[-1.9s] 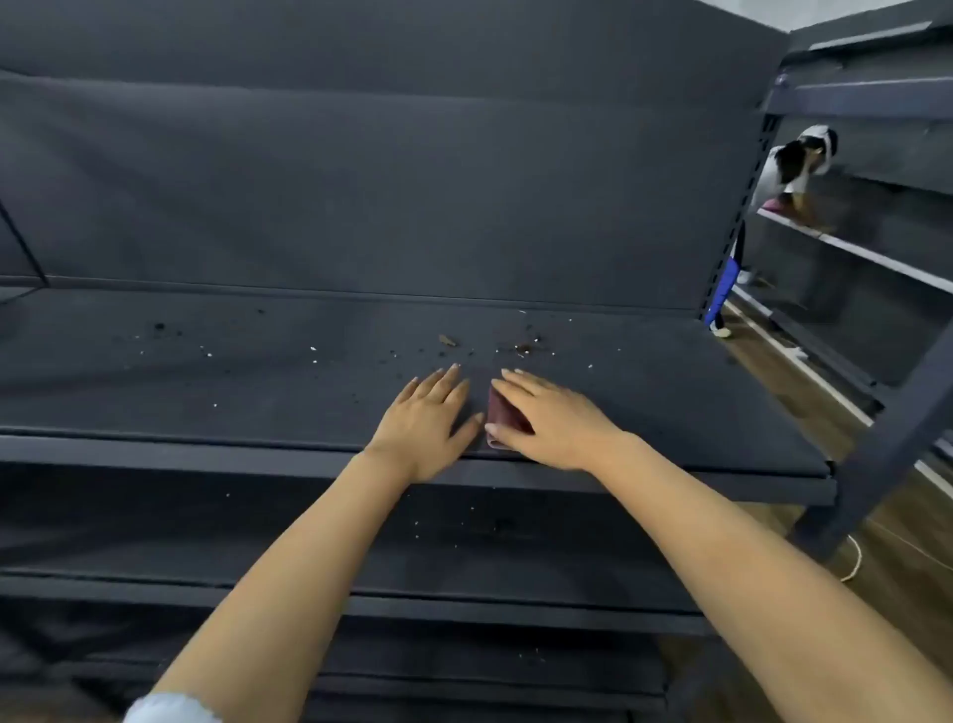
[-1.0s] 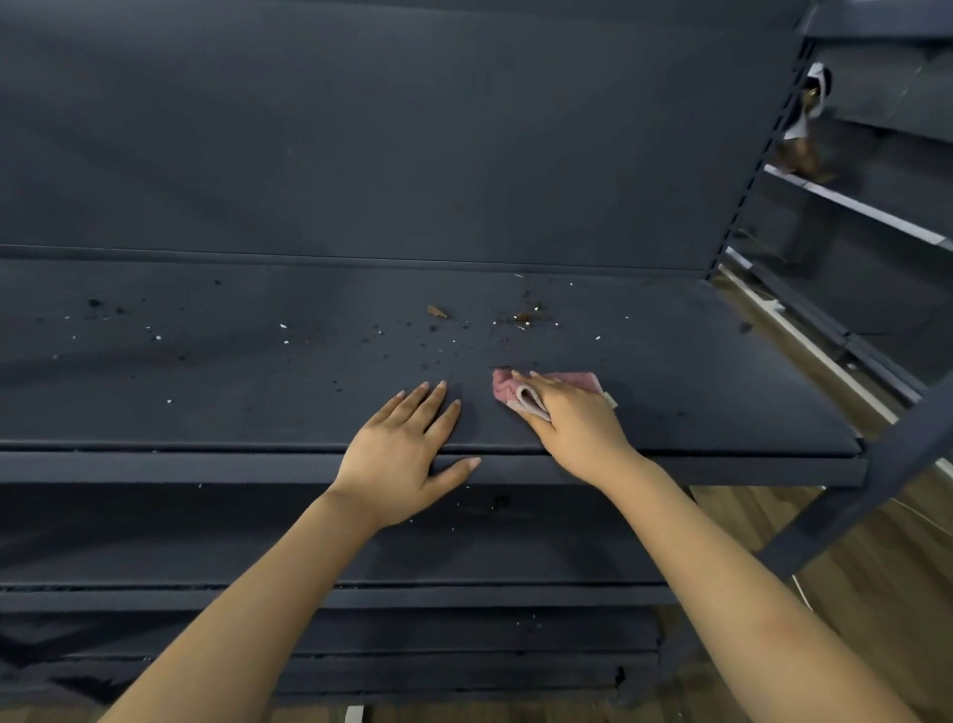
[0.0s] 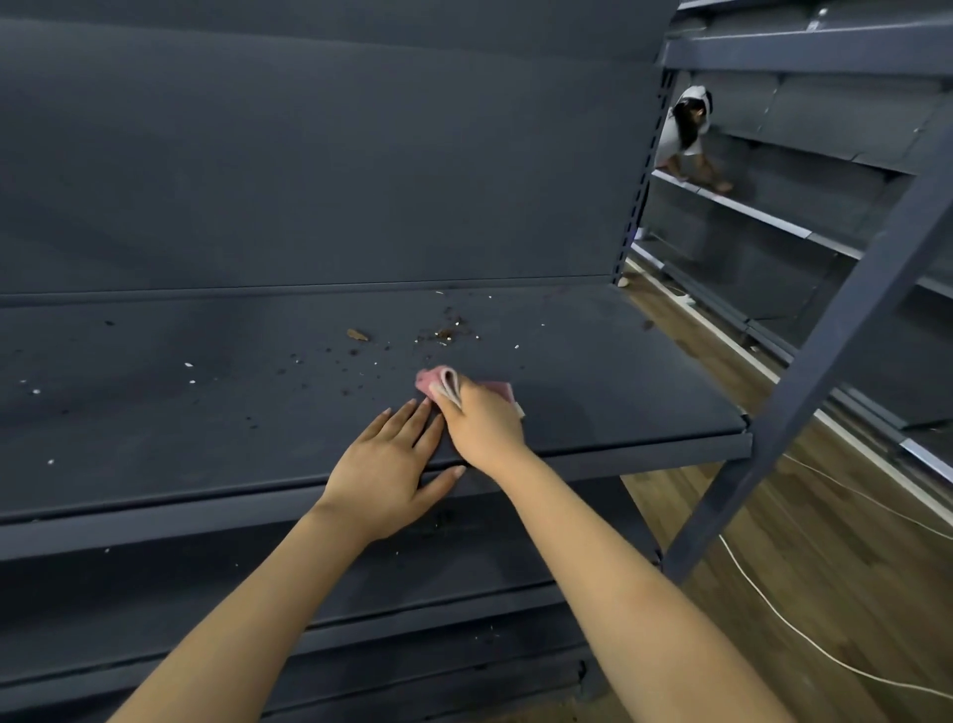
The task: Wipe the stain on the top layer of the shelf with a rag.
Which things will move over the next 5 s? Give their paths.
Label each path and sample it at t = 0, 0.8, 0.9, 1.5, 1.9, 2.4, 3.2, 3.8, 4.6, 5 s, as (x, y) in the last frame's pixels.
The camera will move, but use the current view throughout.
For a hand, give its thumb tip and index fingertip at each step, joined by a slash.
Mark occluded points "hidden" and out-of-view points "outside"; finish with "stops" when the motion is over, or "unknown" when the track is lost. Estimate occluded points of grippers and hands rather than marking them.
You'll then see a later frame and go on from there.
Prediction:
pink rag: (456, 389) (476, 372) (434, 381) (653, 346) (601, 369) (633, 301) (519, 334) (568, 314) (604, 287) (510, 282)
left hand: (458, 448)/(424, 428) (451, 446)/(407, 422) (450, 460)/(421, 396) (593, 443)/(563, 378) (603, 449)/(574, 385) (590, 442)/(539, 431) (594, 447)/(549, 414) (548, 402)/(510, 356) (531, 390)/(489, 371) (530, 389)/(492, 376)
right hand: (433, 382)/(437, 384) (456, 368)/(459, 373) (414, 376)/(412, 375) (653, 353)/(650, 345) (578, 370)/(577, 356) (630, 303)/(625, 299) (499, 337)/(492, 343) (555, 310)/(558, 321) (599, 284)/(601, 296) (503, 277)/(498, 286)

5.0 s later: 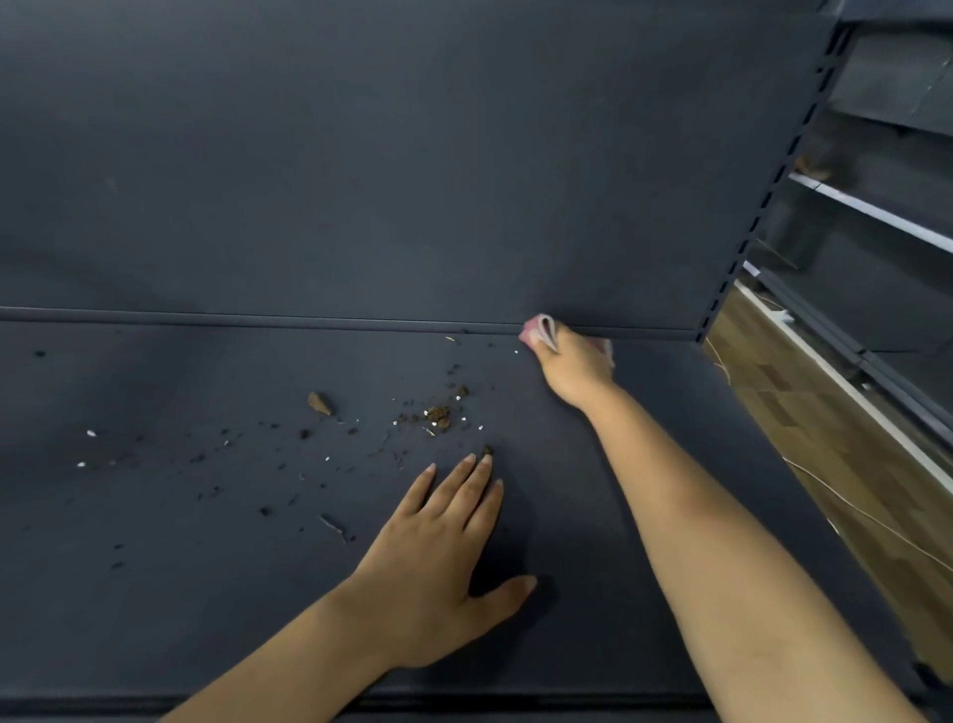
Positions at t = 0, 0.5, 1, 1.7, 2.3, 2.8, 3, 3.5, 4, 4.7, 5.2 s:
pink rag: (545, 334) (445, 332) (426, 409) (449, 420) (476, 418) (401, 499) (211, 494) (478, 430) (228, 445) (389, 374) (156, 417)
brown dirt and crumbs: (438, 416) (438, 416) (427, 448) (410, 454) (281, 493) (281, 493) (142, 512) (52, 547) (71, 541) (83, 528) (108, 519)
left hand: (535, 556)/(493, 490) (539, 574)/(509, 464) (523, 577)/(493, 514) (199, 678)/(262, 499) (215, 649)/(264, 499) (52, 708)/(162, 526) (52, 708)/(160, 523) (45, 708)/(156, 519) (157, 641)/(159, 588) outside/(61, 517) outside/(57, 514)
right hand: (535, 329)/(529, 336) (428, 328)/(419, 341) (410, 410)/(398, 418) (422, 417)/(434, 414) (461, 413)/(448, 410) (377, 498)/(404, 504) (182, 501)/(228, 501) (467, 441)/(485, 438) (204, 453)/(246, 449) (379, 374)/(398, 391) (110, 417)/(171, 421)

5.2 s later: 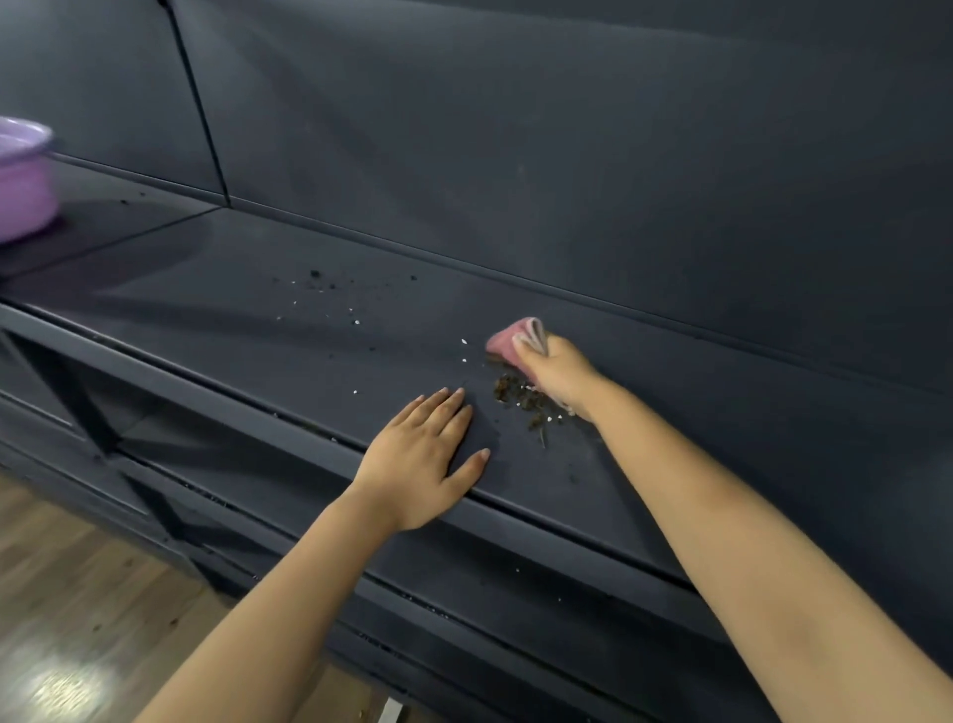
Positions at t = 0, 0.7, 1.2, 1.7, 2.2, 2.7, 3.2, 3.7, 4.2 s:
pink rag: (518, 341) (707, 391) (516, 375) (610, 357) (766, 405) (724, 334) (682, 343) (672, 327) (718, 343)
brown dirt and crumbs: (526, 398) (512, 403) (490, 390) (475, 389) stops
left hand: (485, 449)/(472, 385) (480, 454)/(474, 389) (476, 453)/(473, 391) (513, 441)/(506, 376) (673, 448)/(654, 397) (686, 451)/(656, 393) (684, 452)/(654, 397) (670, 448)/(651, 395) (660, 437)/(644, 390)
right hand: (512, 332)/(509, 349) (699, 388)/(698, 394) (505, 371)/(509, 379) (605, 354)/(602, 356) (761, 401)/(756, 411) (725, 333)/(721, 341) (688, 334)/(672, 345) (667, 323)/(652, 331) (714, 333)/(686, 339)

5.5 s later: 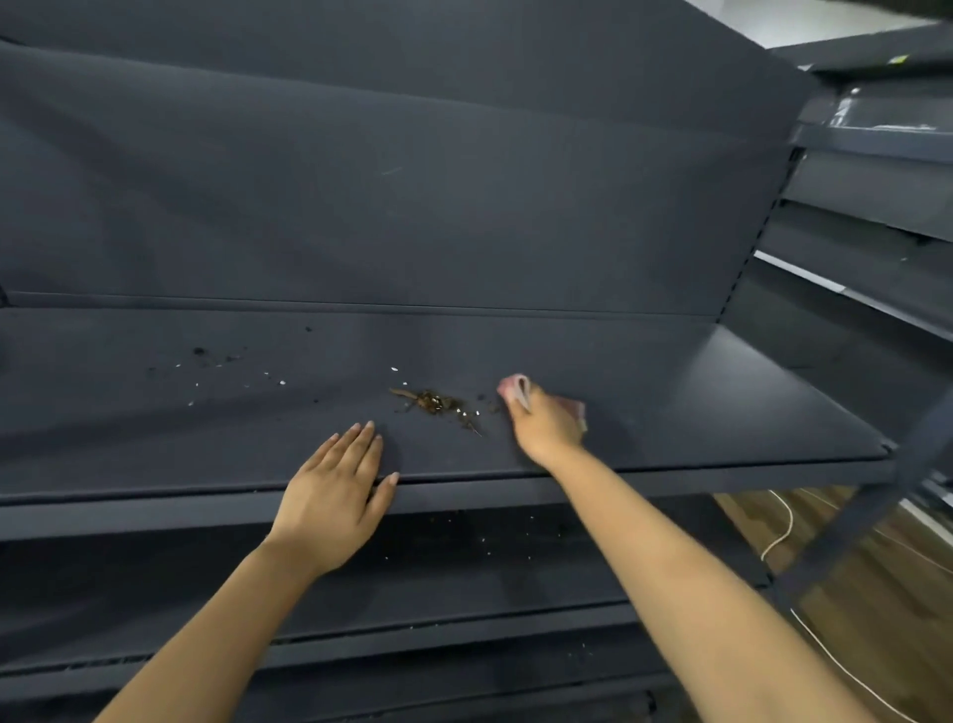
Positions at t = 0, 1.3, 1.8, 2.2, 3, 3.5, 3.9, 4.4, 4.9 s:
pink rag: (521, 394) (394, 401) (462, 380) (471, 367) (427, 372) (324, 391) (306, 373) (355, 381) (267, 364)
brown dirt and crumbs: (436, 404) (436, 404) (436, 404) (436, 404) (436, 404) (298, 406) (256, 423) stops
left hand: (393, 467)/(357, 474) (279, 448)/(257, 463) (272, 445)/(259, 464) (271, 450)/(262, 455) (274, 468)/(256, 458) (271, 471)/(254, 464) (264, 457)/(261, 425) (160, 456)/(149, 461) (156, 455)/(150, 458)
right hand: (511, 384)/(515, 401) (383, 397)/(393, 412) (459, 377)/(464, 377) (462, 359)/(470, 384) (423, 365)/(412, 373) (309, 386)/(322, 401) (303, 372)/(311, 374) (340, 373)/(356, 391) (245, 356)/(250, 364)

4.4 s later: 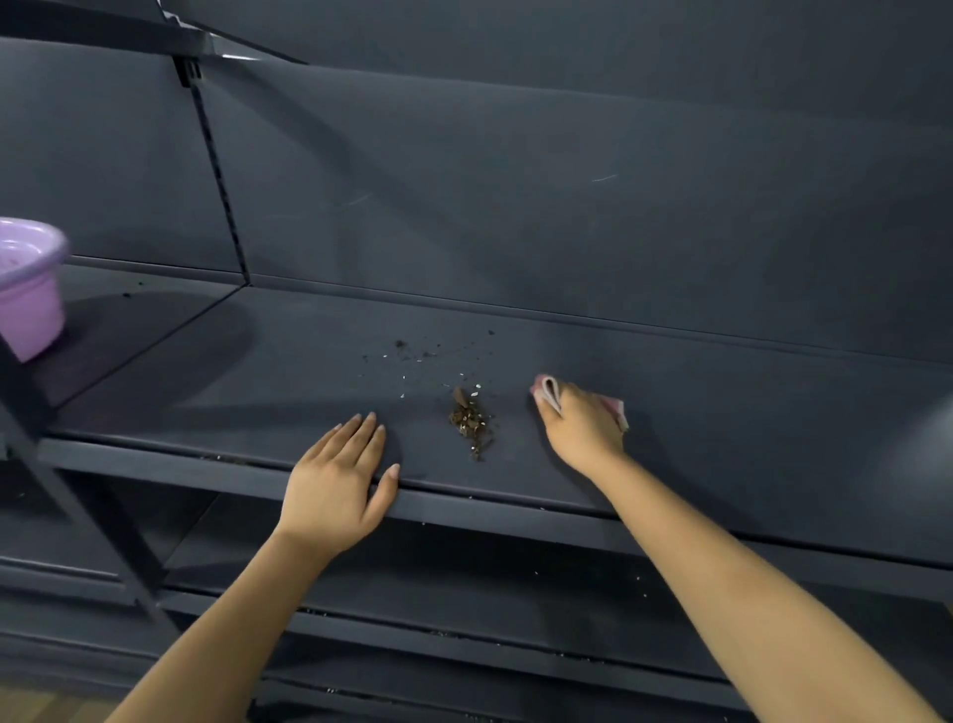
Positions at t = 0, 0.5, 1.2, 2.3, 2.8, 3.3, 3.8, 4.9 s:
pink rag: (552, 395) (479, 369) (458, 374) (444, 352) (566, 330) (441, 312) (386, 354) (472, 351)
left hand: (392, 446)/(367, 445) (390, 446)/(369, 442) (390, 445)/(371, 444) (363, 432)/(344, 431) (364, 431)/(347, 426) (362, 434)/(346, 420) (360, 432)/(346, 424) (371, 431)/(354, 419)
right hand: (541, 386)/(549, 405) (466, 360)/(459, 366) (439, 373)/(432, 376) (440, 344)/(428, 350) (562, 334)/(570, 341) (426, 304)/(428, 315) (363, 346)/(385, 370) (468, 345)/(449, 354)

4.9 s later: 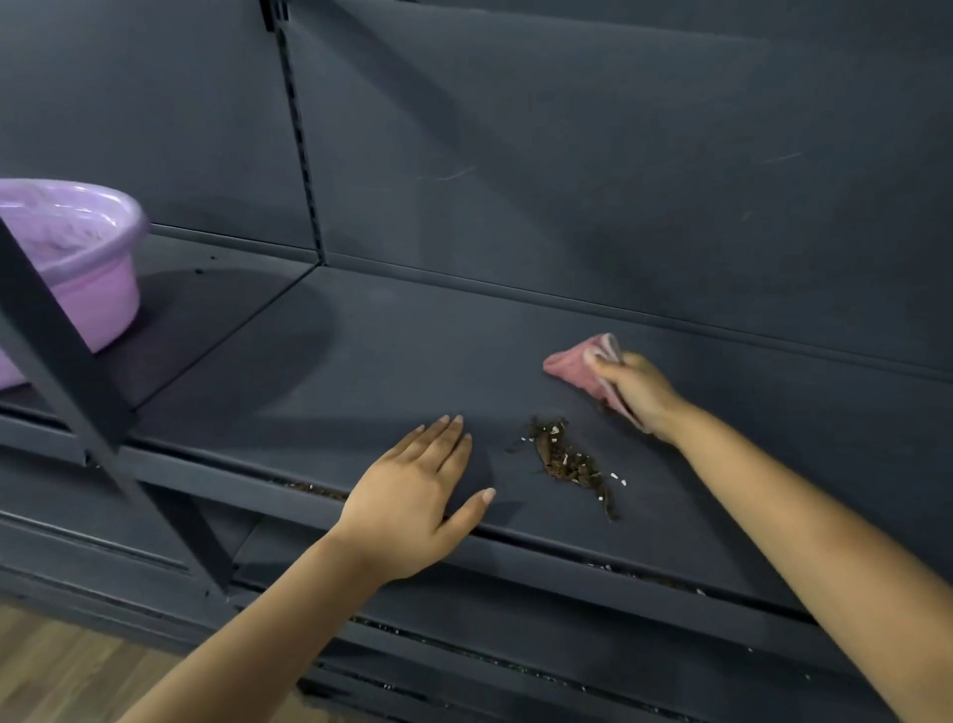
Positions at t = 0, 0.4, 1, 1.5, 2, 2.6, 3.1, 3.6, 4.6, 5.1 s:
pink rag: (590, 370) (622, 392) (659, 442) (573, 405) (525, 415) (540, 372) (402, 374) (467, 358) (388, 346) (375, 327)
brown dirt and crumbs: (569, 461) (569, 461) (569, 461) (569, 461) (486, 438) (410, 436) (396, 443) (366, 447) stops
left hand: (484, 471)/(452, 442) (483, 471)/(453, 453) (467, 489)/(445, 439) (435, 472)/(407, 460) (359, 454)/(339, 446) (306, 453)/(297, 422) (282, 432)/(272, 429) (255, 430)/(246, 423) (270, 430)/(261, 414) (285, 418)/(269, 384)
right hand: (585, 361)/(560, 370) (618, 366)/(600, 378) (650, 432)/(638, 439) (573, 391)/(568, 392) (517, 409)/(519, 430) (536, 368)/(537, 372) (395, 367)/(397, 383) (458, 344)/(459, 352) (368, 342)/(360, 348) (370, 320)/(348, 329)

